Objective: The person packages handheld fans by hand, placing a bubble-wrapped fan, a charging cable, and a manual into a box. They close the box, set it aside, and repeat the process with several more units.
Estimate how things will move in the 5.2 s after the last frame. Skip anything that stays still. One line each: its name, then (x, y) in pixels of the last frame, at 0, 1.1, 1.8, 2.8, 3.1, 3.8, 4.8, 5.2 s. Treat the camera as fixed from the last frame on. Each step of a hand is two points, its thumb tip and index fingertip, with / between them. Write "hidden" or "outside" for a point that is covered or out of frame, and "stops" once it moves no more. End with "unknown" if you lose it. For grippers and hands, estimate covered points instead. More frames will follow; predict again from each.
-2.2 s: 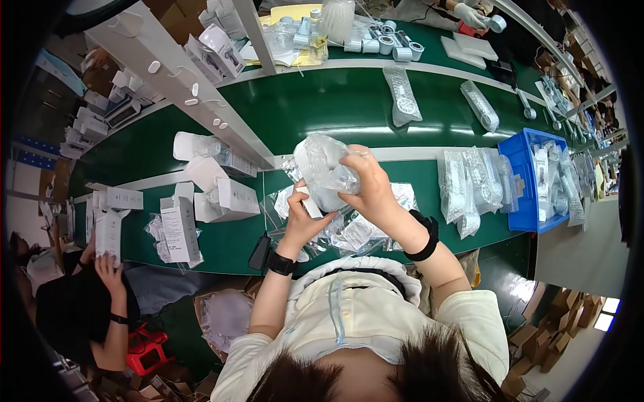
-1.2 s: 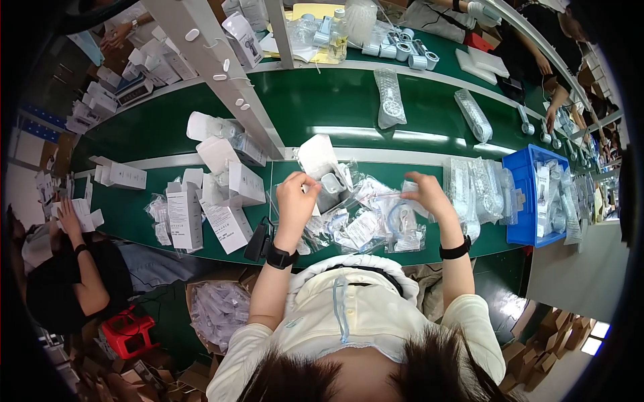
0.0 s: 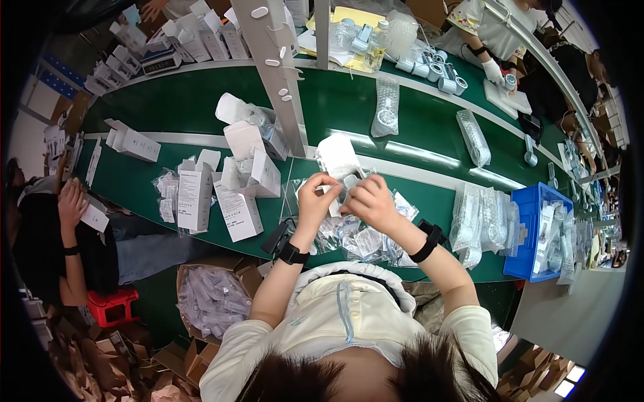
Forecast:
white product box: (341, 173) (310, 151) (311, 144) stops
white product box: (238, 209) (238, 209) (224, 213) (361, 173) (360, 161) (360, 183) (339, 194) (355, 192)
bubble-wrapped handheld fan: (473, 138) (473, 138) (473, 138) (427, 119) (422, 141) (387, 173) (393, 156) (415, 187)
bubble-wrapped handheld fan: hidden hidden (490, 138) (490, 138) (490, 138) (490, 138) (398, 171) (419, 214)
clear bag with cable and manual: (344, 196) (319, 155) stops
left hand: (338, 190)/(333, 181) (322, 177)/(295, 154) (238, 220)/(196, 220) (369, 206)/(355, 181) (376, 202)/(358, 178) (369, 216)/(347, 197) (350, 230)/(325, 207) (358, 223)/(336, 199)
right hand: (346, 211)/(349, 200) (365, 227)/(354, 211) (339, 222)/(332, 209) (422, 117)/(436, 94) (425, 139)/(432, 127) (405, 159)/(401, 143) (402, 191)/(409, 177) (419, 235)/(429, 226)

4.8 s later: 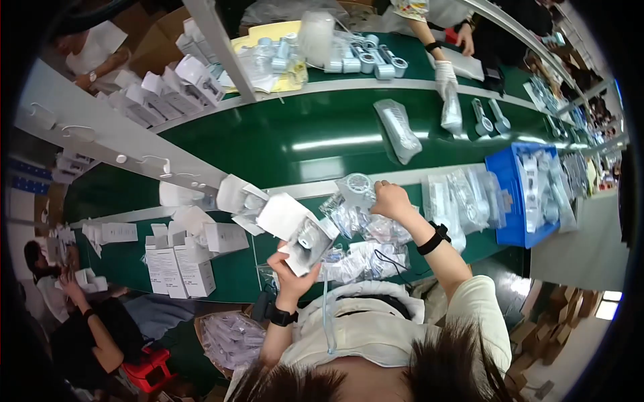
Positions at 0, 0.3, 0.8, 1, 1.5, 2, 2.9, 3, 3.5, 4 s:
white product box: (243, 204) (243, 204) (243, 204) (243, 204) (243, 204) (243, 204) (243, 204) (243, 204) (310, 166) (342, 89)
white product box: (300, 236) (321, 234) (313, 237) (316, 237) (310, 225) (310, 233) (253, 257) (252, 256) (274, 250) (246, 109)
bubble-wrapped handheld fan: (308, 239) (335, 246) hidden hidden hidden hidden hidden hidden hidden hidden
bubble-wrapped handheld fan: (357, 191) (390, 227) (414, 226) stops
clear bag with cable and manual: (266, 212) (266, 212) (266, 212) (266, 212) (266, 212) (266, 212) (266, 212) (266, 212) (341, 152) (352, 95)
clear bag with cable and manual: (344, 215) (344, 215) (344, 215) (351, 220) (320, 247) (319, 235) (264, 246) (264, 246) (283, 249) (248, 117)
left hand: (320, 266)/(288, 254) (327, 257)/(297, 244) (317, 247)/(302, 237) (315, 241)/(305, 241) (309, 233)/(303, 233) (309, 234)/(305, 235) (250, 262)/(245, 255) (253, 259)/(248, 252) (267, 259)/(266, 249) (243, 131)/(240, 128)
right hand: (369, 205)/(374, 188) (398, 243)/(406, 231) (347, 213)/(340, 193) (357, 216)/(345, 206) (333, 254)/(323, 251) (336, 265)/(326, 236) (288, 257)/(284, 218) (282, 234)/(284, 193) (330, 177)/(348, 140) (352, 108)/(371, 82)

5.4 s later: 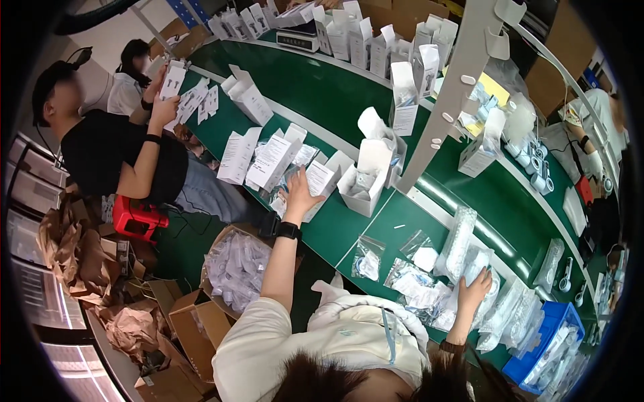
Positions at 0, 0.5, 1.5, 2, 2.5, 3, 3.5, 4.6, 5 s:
white product box: (320, 183) (394, 233) (431, 223) (418, 209) (433, 228) (408, 217) (419, 221) (420, 223) (422, 217)
bubble-wrapped handheld fan: (456, 241) (456, 241) (474, 240) (451, 225) (465, 236) (404, 225) (405, 232) (411, 230) hidden
left hand: (311, 193)/(295, 168) (376, 281)/(361, 237) (423, 250)/(417, 221) (420, 246)/(408, 219) (426, 259)/(422, 230) (407, 247)/(391, 218) (410, 248)/(413, 219) (407, 231)/(408, 223) (413, 224)/(412, 218)
right hand: (463, 278)/(484, 266) (381, 271)/(415, 227) (492, 235)/(500, 223) (447, 233)/(476, 234) (466, 240)/(493, 236) (407, 248)/(417, 226) (429, 258)/(438, 242) (439, 260)/(433, 250) (437, 253)/(434, 242)

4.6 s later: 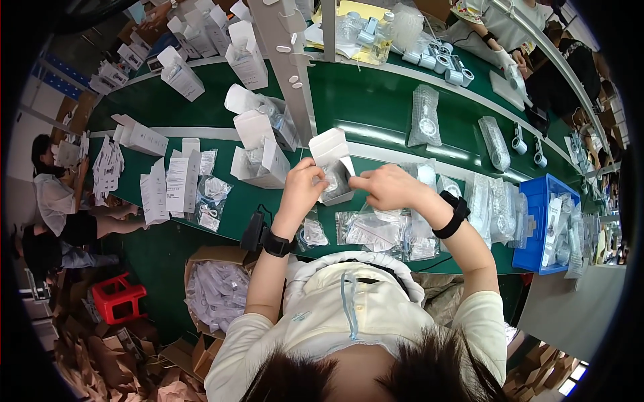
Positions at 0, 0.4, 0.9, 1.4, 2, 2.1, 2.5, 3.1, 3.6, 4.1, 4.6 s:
white product box: (334, 171) (332, 166) (329, 169) (328, 165) (329, 167) (328, 165) (313, 172) (179, 209) (185, 90) (202, 67) (202, 67)
white product box: (260, 159) (260, 159) (260, 159) (260, 159) (260, 159) (260, 159) (260, 159) (260, 159) (260, 159) (261, 164) (368, 77)
clear bag with cable and manual: (344, 197) (331, 197) (332, 196) (328, 195) (331, 191) (331, 185) (324, 185) (178, 231) (196, 91) hidden hidden
left hand: (326, 185)/(322, 177) (329, 175)/(325, 170) (329, 174)/(326, 170) (335, 176)/(329, 171) (335, 176)/(328, 172) (334, 176)/(328, 171) (323, 181)/(318, 179) (219, 234)/(185, 221) (219, 94)/(187, 95) (229, 111)/(207, 104) (284, 155)/(272, 130)
right hand: (373, 197)/(362, 191) (360, 193)/(349, 184) (346, 205)/(337, 200) (341, 211)/(331, 197) (341, 211)/(342, 198) (338, 216)/(343, 199) (348, 209)/(349, 179) (308, 235)/(305, 186) (325, 201)/(326, 171) (277, 201)/(290, 160) (361, 107)/(389, 86)

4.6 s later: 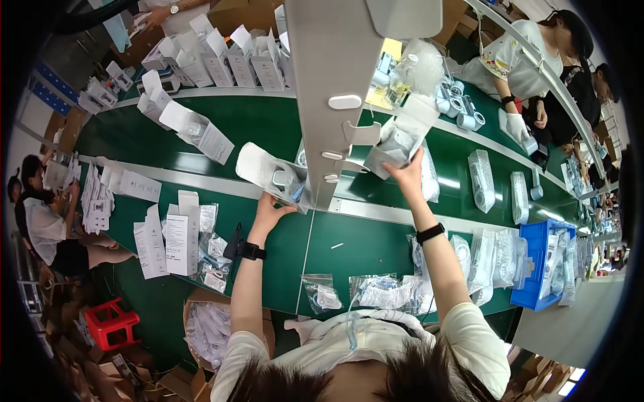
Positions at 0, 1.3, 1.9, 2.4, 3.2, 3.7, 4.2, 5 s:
white product box: (399, 143) (287, 250) stops
white product box: (278, 178) (441, 152) (367, 122) stops
white product box: (181, 239) (181, 239) (181, 239) (181, 239) (181, 239) (186, 234) (330, 269) (383, 239)
bubble-wrapped handheld fan: (407, 217) (407, 217) (433, 273) (507, 249) hidden hidden hidden hidden
bubble-wrapped handheld fan: (429, 176) (429, 176) (389, 184) (459, 253) hidden hidden hidden hidden
bubble-wrapped handheld fan: (519, 197) (519, 197) (519, 197) (519, 197) (400, 223) (428, 239) stops
left hand: (297, 213)/(283, 182) (281, 154)/(275, 142) (350, 258)/(341, 246) (445, 263)/(439, 242) (411, 254)/(409, 234) (220, 228)/(189, 214) (331, 304)/(287, 269) (385, 263)/(380, 229)
right hand: (384, 167)/(412, 141) (423, 169)/(452, 164) (396, 212)/(394, 190) (511, 269)/(519, 257) (508, 270)/(519, 251) (487, 271)/(499, 255) (345, 306)/(374, 249) (397, 242)/(405, 215)

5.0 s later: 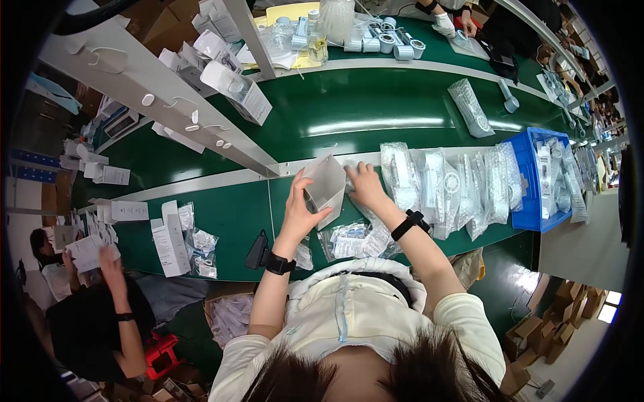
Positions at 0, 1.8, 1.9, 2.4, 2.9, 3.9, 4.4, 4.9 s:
white product box: (323, 189) (310, 198) (307, 197) (301, 198) (299, 194) (296, 186) (332, 101) (332, 109)
white product box: (171, 244) (171, 244) (171, 244) (171, 244) (171, 244) (182, 235) (272, 212) (297, 202)
bubble-wrapped handheld fan: (399, 176) (342, 176) (341, 176) (307, 204) (301, 198) hidden hidden hidden
bubble-wrapped handheld fan: (470, 108) (470, 108) (470, 108) (470, 108) (470, 108) (470, 108) (470, 108) (362, 112)
clear bag with cable and manual: (347, 241) (347, 241) (347, 241) (347, 241) (335, 212) (301, 192) (333, 99) (336, 106)
left hand: (331, 212)/(310, 180) (326, 230)/(296, 205) (325, 228)/(294, 206) (314, 225)/(278, 202) (296, 208)/(288, 209) (201, 237)/(179, 216) (291, 246)/(263, 216) (320, 232)/(301, 203)
right hand: (356, 189)/(353, 161) (343, 181)/(374, 158) (343, 184)/(372, 165) (342, 240)/(338, 227) (351, 225)/(344, 213) (308, 210)/(309, 168) (337, 110)/(347, 90) (362, 104)/(376, 89)

